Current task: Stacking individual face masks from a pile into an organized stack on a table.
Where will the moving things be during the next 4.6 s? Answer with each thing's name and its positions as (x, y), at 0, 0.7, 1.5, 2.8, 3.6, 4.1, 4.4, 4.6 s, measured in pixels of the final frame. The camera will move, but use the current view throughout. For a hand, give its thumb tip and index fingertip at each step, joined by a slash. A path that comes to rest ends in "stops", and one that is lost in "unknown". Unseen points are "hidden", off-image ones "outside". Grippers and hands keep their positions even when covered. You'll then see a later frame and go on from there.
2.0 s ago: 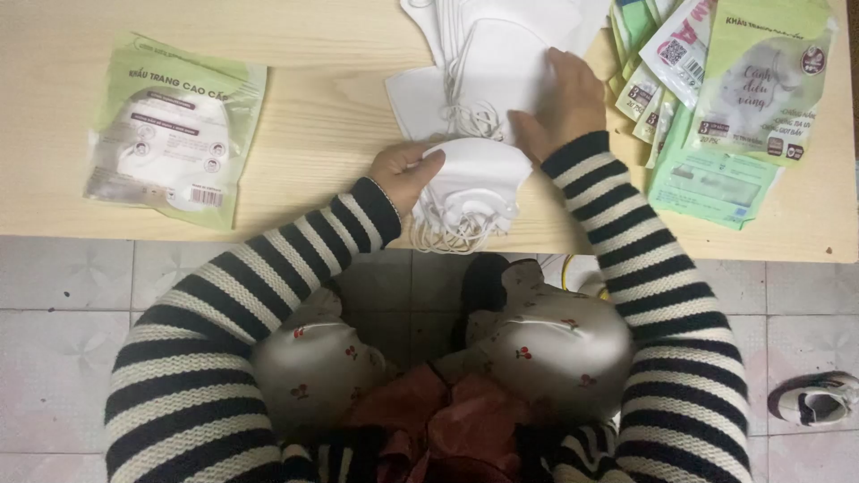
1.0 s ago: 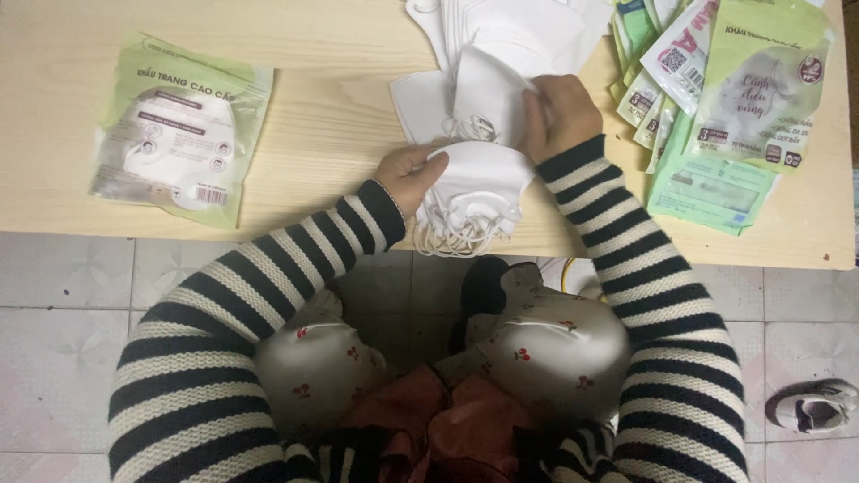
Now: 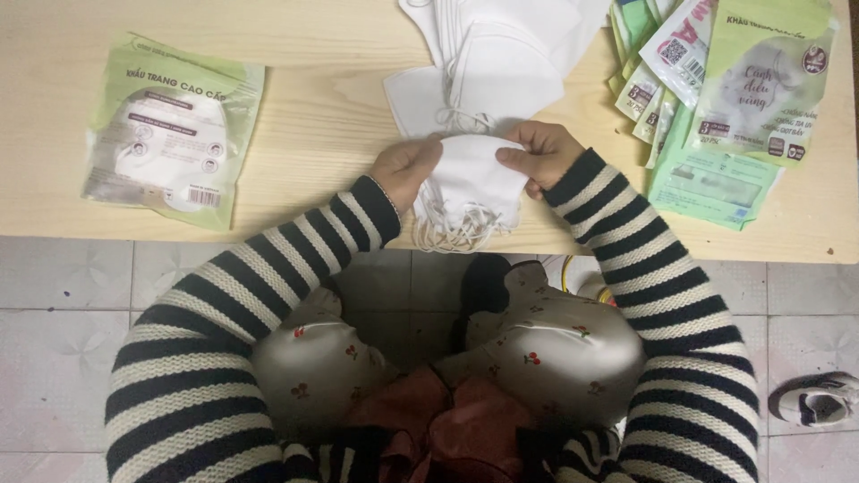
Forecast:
white face mask: (505, 70) (505, 70) (498, 149) hidden hidden hidden hidden hidden
white face mask: hidden hidden (502, 62) (490, 75) stops
left hand: (442, 139)/(458, 146) (441, 149)/(458, 140) (446, 138)/(457, 144) (444, 163)/(453, 133) stops
right hand: (495, 154)/(501, 155) (527, 107)/(553, 72) (535, 123)/(536, 116) (528, 98)/(541, 85) (535, 86)/(553, 101) (523, 95)/(538, 96) (539, 89)/(543, 78) (538, 89)/(541, 80)

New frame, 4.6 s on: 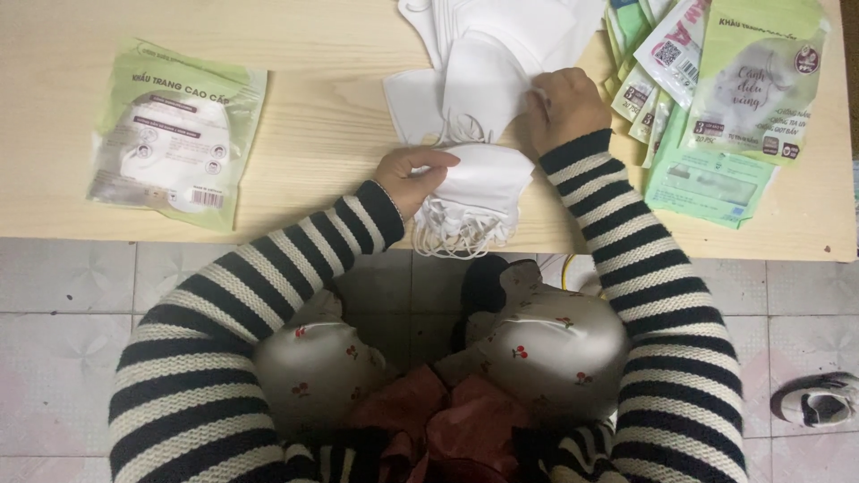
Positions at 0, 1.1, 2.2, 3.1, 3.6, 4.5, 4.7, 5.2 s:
stack of white face masks: (475, 189) (465, 205) (472, 196) (474, 184) (486, 186) (472, 180) (473, 179) (466, 191)
white face mask: (485, 83) (499, 139) (480, 166) (478, 162) (496, 178) hidden hidden hidden
white face mask: hidden hidden (505, 71) (505, 71) (505, 71) (493, 71) (491, 69) (486, 147)
left hand: (444, 169)/(457, 164) (444, 168)/(455, 156) (454, 144)/(454, 135) (463, 139)/(481, 150) (466, 143)/(495, 132) (442, 139)/(460, 143) (443, 141)/(461, 147) (425, 116)/(452, 133)
right hand: (533, 94)/(536, 84) (548, 101)/(545, 101) (509, 147)/(514, 133) (480, 152)/(492, 139) (506, 147)/(510, 137) (514, 91)/(543, 51) (537, 68)/(536, 78) (518, 119)/(519, 120)

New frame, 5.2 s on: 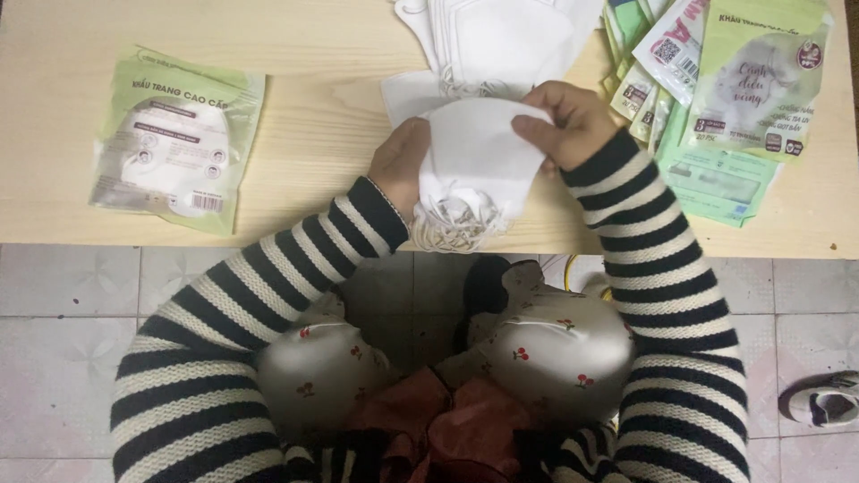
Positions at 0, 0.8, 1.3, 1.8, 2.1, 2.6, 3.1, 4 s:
stack of white face masks: (464, 195) (464, 207) (454, 203) (468, 207) (479, 213) (483, 216) (489, 203) (482, 194)
white face mask: hidden hidden hidden hidden (500, 64) (500, 64) (508, 59) (498, 162)
left hand: (422, 120)/(450, 136) (475, 240)/(504, 216) (459, 237)/(483, 212) (465, 225)/(489, 202) (471, 214)/(497, 195) (480, 210)/(504, 199) (461, 158)/(485, 156) (445, 132)/(463, 126)
right hand: (516, 121)/(518, 122) (417, 109)/(407, 81) (411, 73)/(414, 62) unknown

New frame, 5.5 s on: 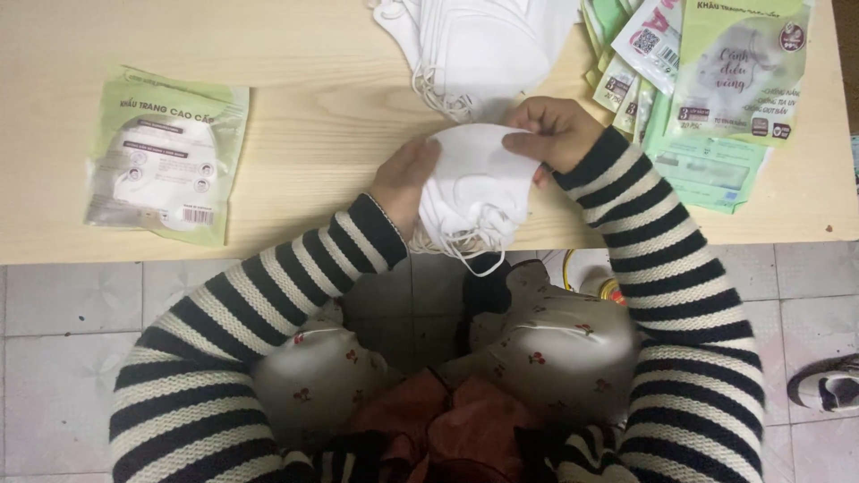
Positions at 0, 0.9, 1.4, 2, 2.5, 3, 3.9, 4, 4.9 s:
stack of white face masks: (472, 190) (478, 196) (464, 208) (470, 190) (471, 191) (458, 185) (458, 196) (458, 198) hidden
white face mask: (491, 56) (499, 61) (506, 144) hidden hidden hidden hidden hidden hidden
white face mask: hidden hidden (485, 56) (485, 56) (475, 69) (512, 105) (453, 136) (456, 138) hidden
left hand: (445, 155)/(444, 135) (447, 176)/(453, 145) (440, 150)/(456, 173) (443, 161)/(450, 148) (442, 160)/(448, 147) (416, 131)/(439, 127) (398, 127)/(424, 113) (401, 130)/(427, 117) (425, 160)/(442, 166)
right hand: (507, 137)/(508, 132) (550, 53)/(553, 59) (551, 111)/(550, 114) (513, 87)/(521, 73) (507, 78)/(520, 84) (545, 70)/(552, 70) (452, 202)/(470, 136) (452, 195)/(471, 130) (484, 71)/outside

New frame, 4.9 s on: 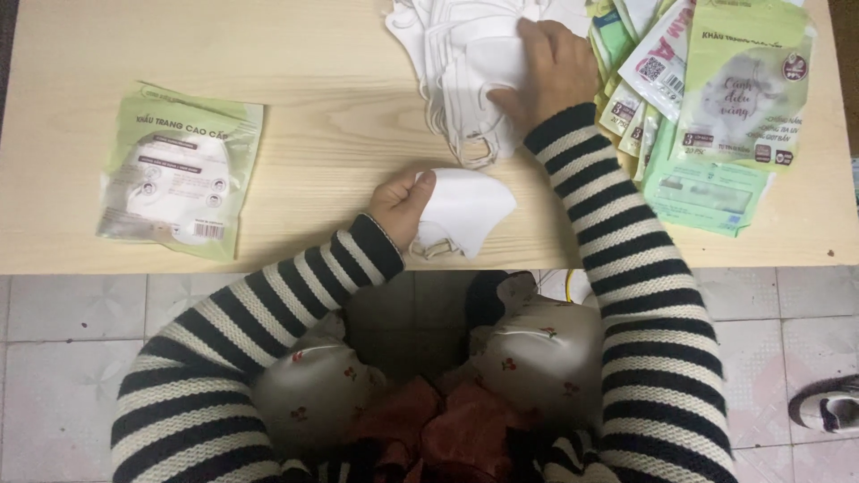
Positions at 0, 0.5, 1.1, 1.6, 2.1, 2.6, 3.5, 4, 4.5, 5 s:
small stack of white face masks: (462, 209) (458, 204) (449, 201) (453, 198) (460, 200) (461, 202) (453, 199) (446, 193) (456, 192) (454, 194)
white face mask: (486, 91) (490, 115) (465, 184) hidden hidden hidden hidden hidden hidden hidden
white face mask: hidden hidden (491, 100) (491, 100) (491, 100) (491, 100) (498, 86) (463, 183) hidden hidden
left hand: (430, 175)/(447, 181) (434, 177)/(448, 169) (418, 150)/(433, 151) (430, 160)/(440, 159) (431, 171)/(447, 163) (434, 172)/(449, 163) (425, 168)/(438, 161) (417, 148)/(426, 143) (425, 162)/(439, 152) (423, 163)/(438, 155)
right hand: (489, 90)/(525, 25) (535, 108)/(523, 79) (464, 161)/(468, 160) (462, 146)/(468, 145) (505, 116)/(531, 60) (504, 116)/(523, 75) (519, 93)/(533, 97) (460, 160)/(472, 169) (485, 114)/(497, 113) (493, 119)/(524, 63)

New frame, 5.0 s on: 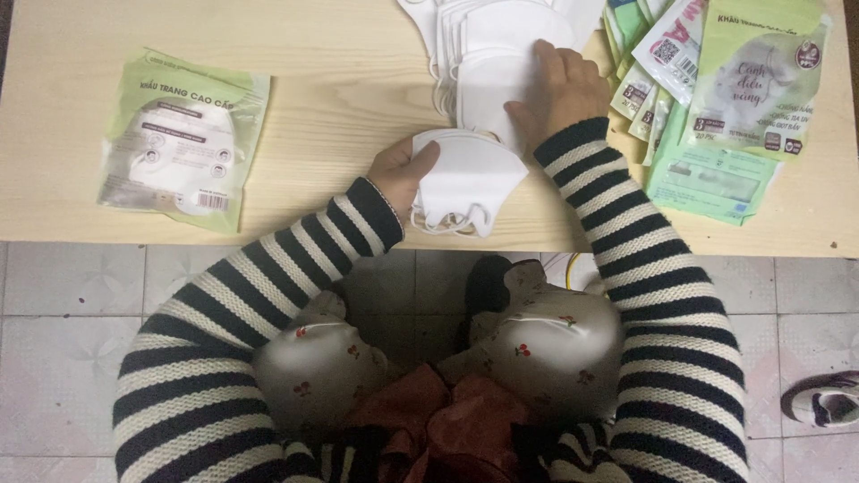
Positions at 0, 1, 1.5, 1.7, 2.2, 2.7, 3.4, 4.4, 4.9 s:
small stack of white face masks: (466, 178) (467, 181) (466, 182) (465, 183) (438, 183) (449, 179) (462, 181) (448, 183) (458, 177)
white face mask: (497, 89) (491, 93) (490, 94) (488, 96) (483, 153) (468, 185) hidden hidden hidden
white face mask: hidden hidden hidden hidden hidden (498, 90) (498, 90) (467, 177) hidden
right hand: (507, 104)/(542, 47) (514, 105)/(528, 81) (514, 109)/(524, 72) (514, 102)/(519, 97) (491, 146)/(488, 129) (467, 178)/(458, 165) (502, 117)/(527, 70) (480, 155)/(484, 148) (510, 101)/(515, 84)

